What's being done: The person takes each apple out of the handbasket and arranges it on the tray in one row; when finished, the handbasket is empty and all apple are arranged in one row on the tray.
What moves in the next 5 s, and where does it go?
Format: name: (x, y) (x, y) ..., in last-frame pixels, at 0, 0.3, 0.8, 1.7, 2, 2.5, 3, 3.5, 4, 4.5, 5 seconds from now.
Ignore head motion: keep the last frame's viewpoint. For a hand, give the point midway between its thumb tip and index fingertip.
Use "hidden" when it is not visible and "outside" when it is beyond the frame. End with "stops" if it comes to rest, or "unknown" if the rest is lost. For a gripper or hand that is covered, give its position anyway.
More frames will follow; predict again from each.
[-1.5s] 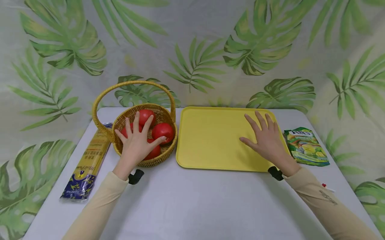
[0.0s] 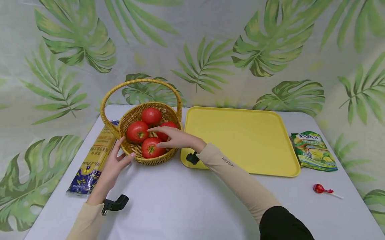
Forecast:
red apple: (153, 149) (153, 148) (152, 149) (157, 132) (173, 126) (200, 123) (202, 127) (198, 130) (196, 129) stops
red apple: (168, 131) (168, 131) (168, 131) (168, 131) (168, 131) (168, 131) (168, 131) (168, 131) (168, 131) (168, 131) (161, 138)
right hand: (155, 139) (151, 143) (149, 147) (160, 125) (176, 119) (204, 116) (205, 120) (202, 123) (201, 120) (179, 120) (161, 133)

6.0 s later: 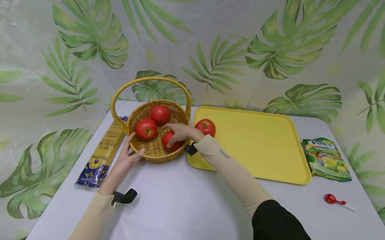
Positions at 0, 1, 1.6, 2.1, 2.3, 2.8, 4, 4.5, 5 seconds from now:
red apple: (173, 141) (183, 126) (218, 120) (233, 127) (233, 131) (230, 136) stops
right hand: (168, 137) (182, 124) (217, 117) (232, 124) (233, 128) (229, 133) (199, 121) (162, 121) (148, 126)

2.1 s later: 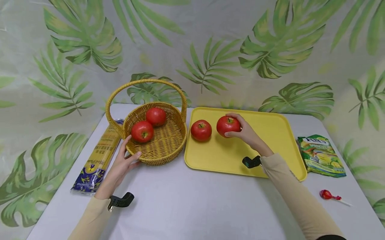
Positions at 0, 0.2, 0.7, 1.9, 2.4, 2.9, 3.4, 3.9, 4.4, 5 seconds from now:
red apple: (229, 127) (228, 131) (226, 136) stops
red apple: (142, 132) (142, 132) (142, 132) (142, 132) (142, 132) (142, 131) (141, 132) (140, 134) (143, 134) (157, 126)
right hand: (227, 124) (228, 128) (225, 133) (194, 122) (158, 123) (144, 128) (144, 132) (142, 132) (144, 130) (159, 120)

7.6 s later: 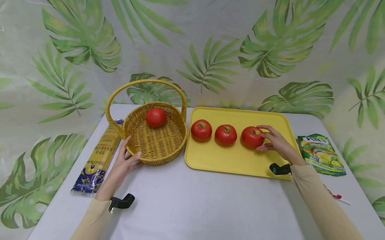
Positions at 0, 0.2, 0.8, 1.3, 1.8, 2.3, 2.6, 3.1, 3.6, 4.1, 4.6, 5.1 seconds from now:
red apple: (156, 118) (156, 118) (156, 118) (156, 118) (155, 118) (153, 118) (155, 119) (158, 125) (157, 127) (158, 128) (156, 126) (171, 127)
right hand: (261, 130) (261, 128) (225, 121) (179, 116) (160, 110) (156, 113) (158, 115) (160, 118) (159, 124) (157, 125) (156, 123) (171, 125)

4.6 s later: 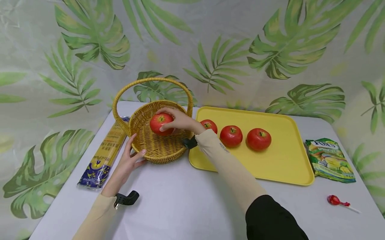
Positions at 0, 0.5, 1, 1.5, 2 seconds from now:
red apple: (162, 125) (177, 126) (203, 128) (238, 126) (268, 129)
right hand: (162, 121) (177, 124) (203, 124) (240, 122) (270, 123)

